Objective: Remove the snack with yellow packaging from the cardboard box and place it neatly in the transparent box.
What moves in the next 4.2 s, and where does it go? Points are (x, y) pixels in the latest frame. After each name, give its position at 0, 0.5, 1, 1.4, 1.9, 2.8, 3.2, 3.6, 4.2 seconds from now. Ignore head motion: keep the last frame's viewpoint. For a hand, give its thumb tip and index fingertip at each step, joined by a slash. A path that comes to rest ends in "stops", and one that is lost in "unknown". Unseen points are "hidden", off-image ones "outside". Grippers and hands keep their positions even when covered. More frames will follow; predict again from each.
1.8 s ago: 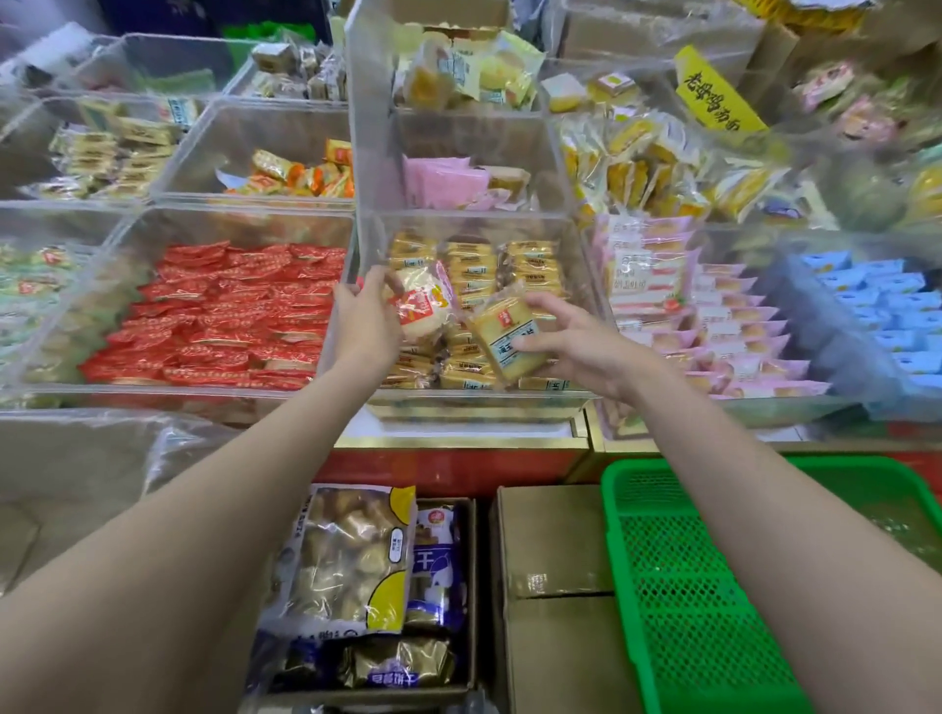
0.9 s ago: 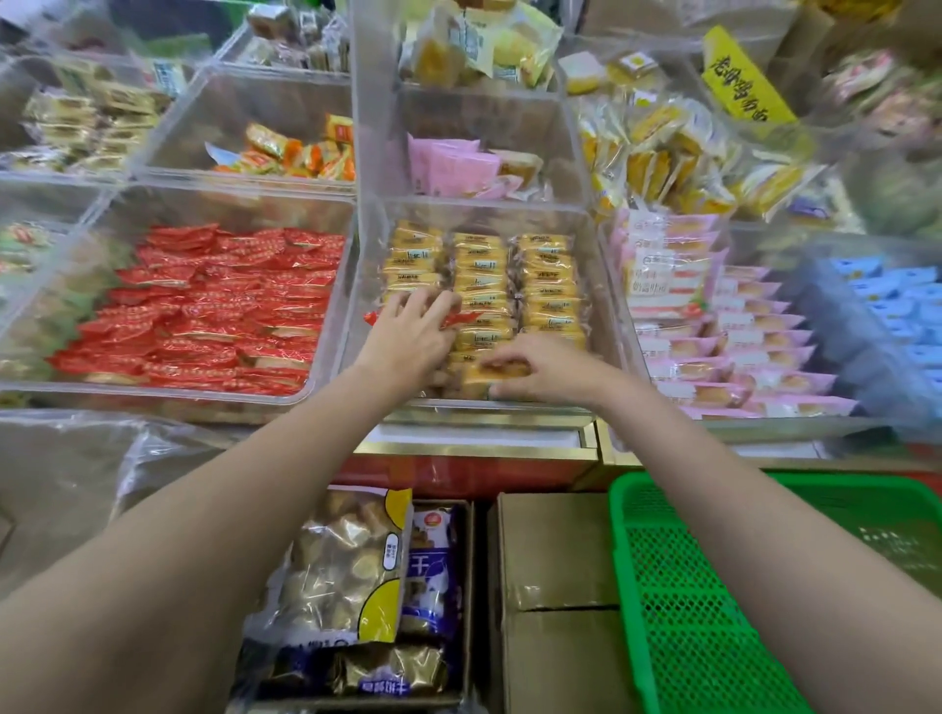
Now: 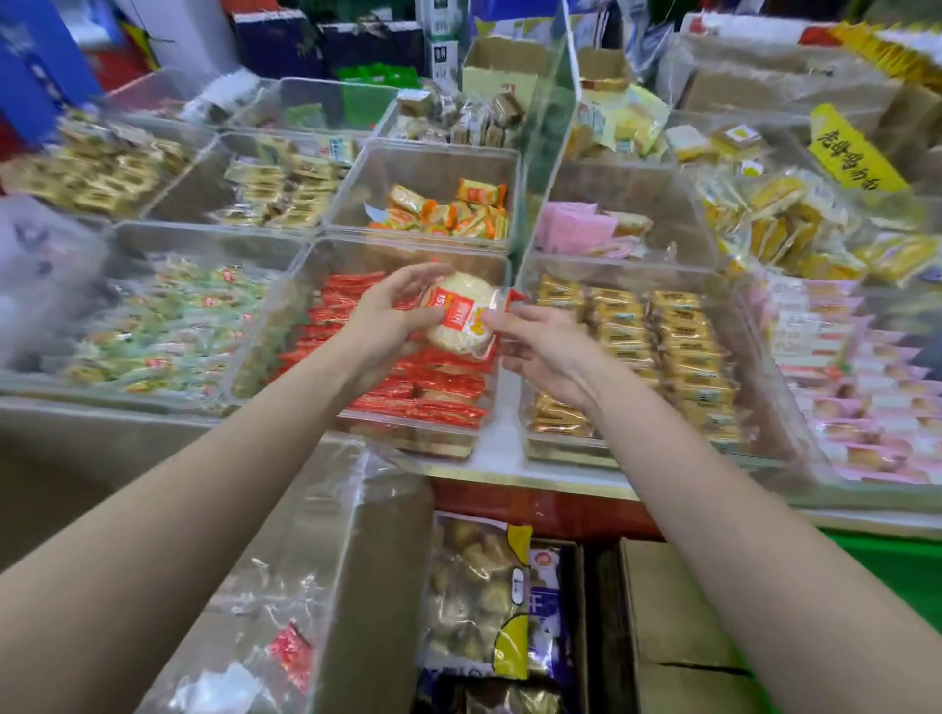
round cake in red and clear wrapper: (461, 314) (443, 325) (458, 354) (456, 335) (446, 343) (286, 390) (296, 375) (448, 359) (426, 396)
left hand: (445, 315)/(456, 269) (393, 375)/(404, 365) (421, 375)/(426, 368) (399, 352)/(406, 353) (391, 376)/(392, 365) (288, 376)/(295, 375) (291, 375)/(300, 369) (423, 382)/(433, 366) (422, 374)/(424, 370)
right hand: (479, 321)/(481, 315) (457, 322)/(471, 299) (469, 355)/(479, 338) (469, 334)/(472, 325) (459, 341)/(460, 329) (286, 388)/(290, 381) (297, 369)/(311, 355) (458, 348)/(464, 334) (422, 391)/(432, 379)

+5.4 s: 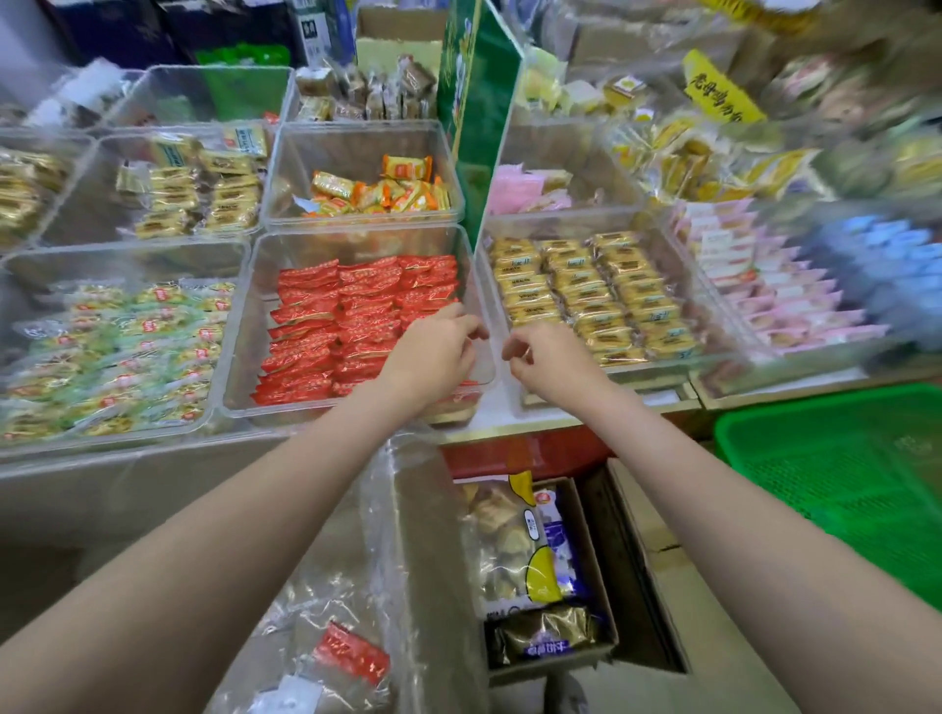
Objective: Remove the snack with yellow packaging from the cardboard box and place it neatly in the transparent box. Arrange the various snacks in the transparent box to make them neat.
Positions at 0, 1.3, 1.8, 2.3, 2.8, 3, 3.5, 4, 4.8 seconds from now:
left hand: (465, 340)/(482, 328) (934, 298)/(925, 275) outside outside/(926, 274) (919, 262)/(910, 241) (923, 261)/(911, 239) (892, 255)/(887, 230) (864, 241)/(866, 217) (924, 263)/(899, 255)
right hand: (515, 352)/(504, 354) outside outside outside outside/(924, 254) outside (917, 245)/(891, 234) (907, 228)/(884, 222) outside/(924, 267)

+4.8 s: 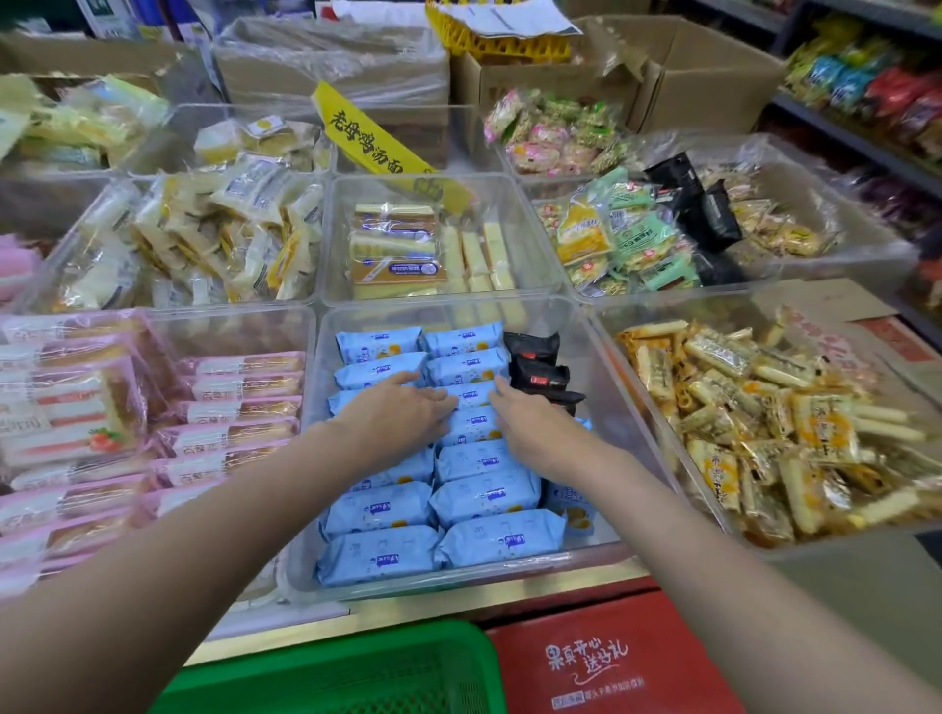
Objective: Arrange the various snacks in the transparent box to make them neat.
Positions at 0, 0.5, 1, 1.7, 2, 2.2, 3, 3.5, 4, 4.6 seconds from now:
left hand: (451, 413)/(453, 390) (426, 371)/(436, 355) (445, 448)/(458, 430) (433, 422)/(448, 402) (328, 395)/(352, 360) (337, 361)/(357, 349) (352, 373)/(343, 342) (341, 364)/(361, 342) (322, 353)/(353, 340) (326, 441)/(347, 440)
right hand: (513, 417)/(498, 408) (503, 363)/(500, 351) (508, 414)/(499, 413) (520, 395)/(506, 398) (416, 377)/(398, 348) (420, 362)/(412, 352) (424, 352)/(403, 343) (412, 363)/(405, 358) (430, 339)/(425, 341) (415, 418)/(409, 420)

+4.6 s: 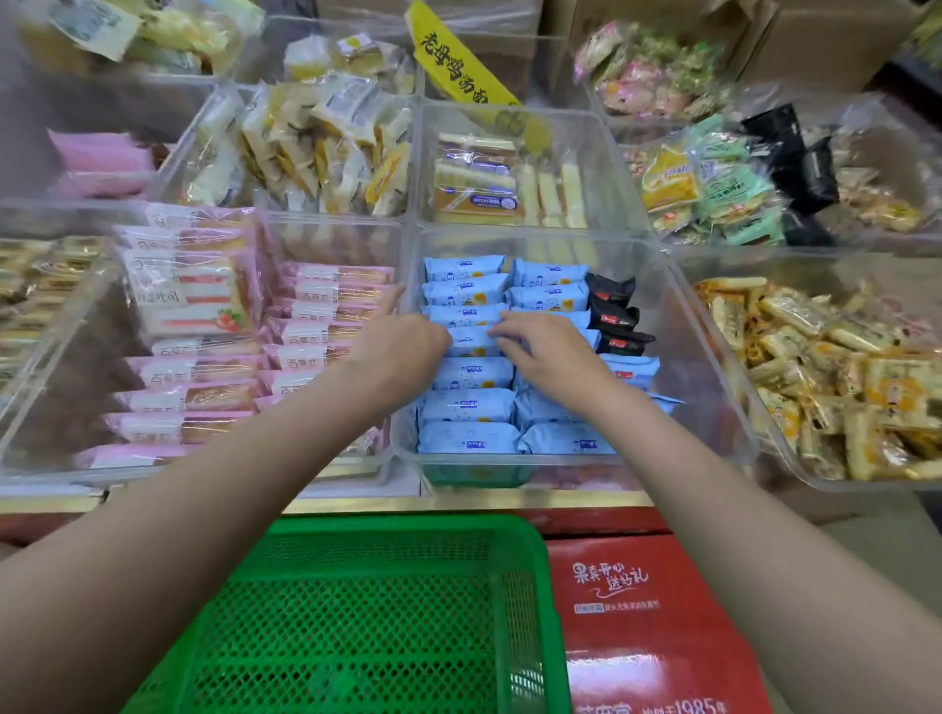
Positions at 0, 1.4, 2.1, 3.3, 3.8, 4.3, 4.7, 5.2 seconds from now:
left hand: (422, 344)/(437, 348) (410, 372)/(432, 321) (245, 423)/(277, 421) (190, 349)/(218, 325) (123, 384)/(157, 380) (113, 393)/(117, 402) (98, 389)/(122, 395) outside
right hand: (502, 333)/(493, 337) (459, 381)/(474, 339) (311, 431)/(307, 422) (291, 328)/(308, 285) (246, 346)/(240, 339) (240, 421)/(240, 375) (236, 394)/(244, 396) outside/(7, 349)

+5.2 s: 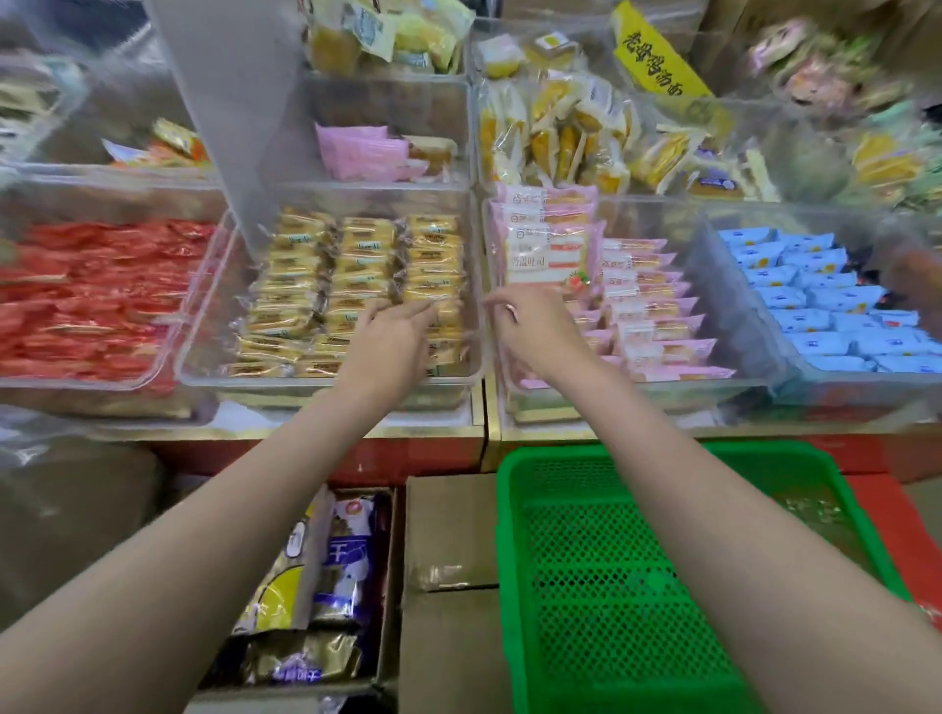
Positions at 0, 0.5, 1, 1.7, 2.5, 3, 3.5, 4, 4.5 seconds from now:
left hand: (417, 333)/(432, 307) (331, 369)/(351, 348) (373, 335)/(373, 330) (379, 318)/(408, 313) (375, 271)/(396, 250) (394, 254)/(415, 221) (386, 233)/(406, 203) (384, 248)/(409, 214) (338, 310)/(354, 274)
right hand: (504, 302)/(480, 297) (413, 365)/(417, 360) (420, 330)/(425, 318) (450, 329)/(430, 323) (402, 294)/(423, 258) (426, 261)/(438, 225) (432, 248)/(438, 202) (436, 264)/(421, 222) (356, 317)/(369, 280)

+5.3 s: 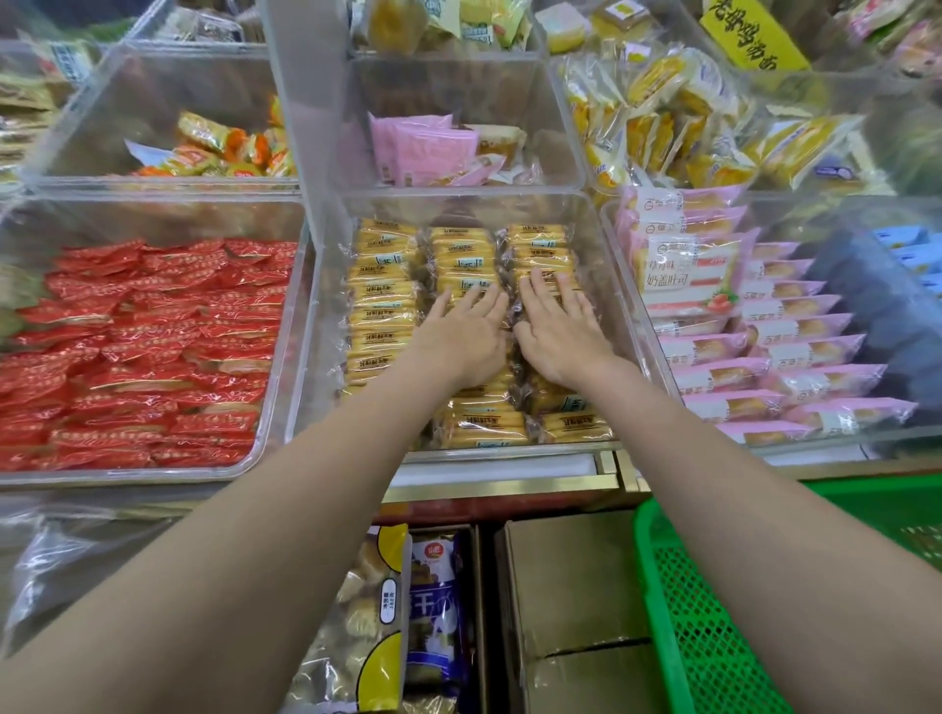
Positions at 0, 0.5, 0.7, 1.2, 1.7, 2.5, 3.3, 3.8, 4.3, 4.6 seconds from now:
left hand: (505, 324)/(504, 284) (455, 303)/(444, 268) (446, 274)/(441, 236) (426, 259)/(436, 224) (428, 309)/(452, 268) (448, 308)/(445, 269) (420, 254)/(435, 217) (422, 283)/(447, 237) (445, 404)/(450, 389) (440, 405)/(443, 390)
right hand: (521, 316)/(525, 275) (473, 310)/(474, 272) (475, 273)/(480, 230) (481, 256)/(485, 218) (488, 292)/(486, 252) (473, 305)/(482, 271) (492, 249)/(488, 209) (487, 258)/(484, 212) (498, 388)/(492, 365) (504, 377)/(504, 369)

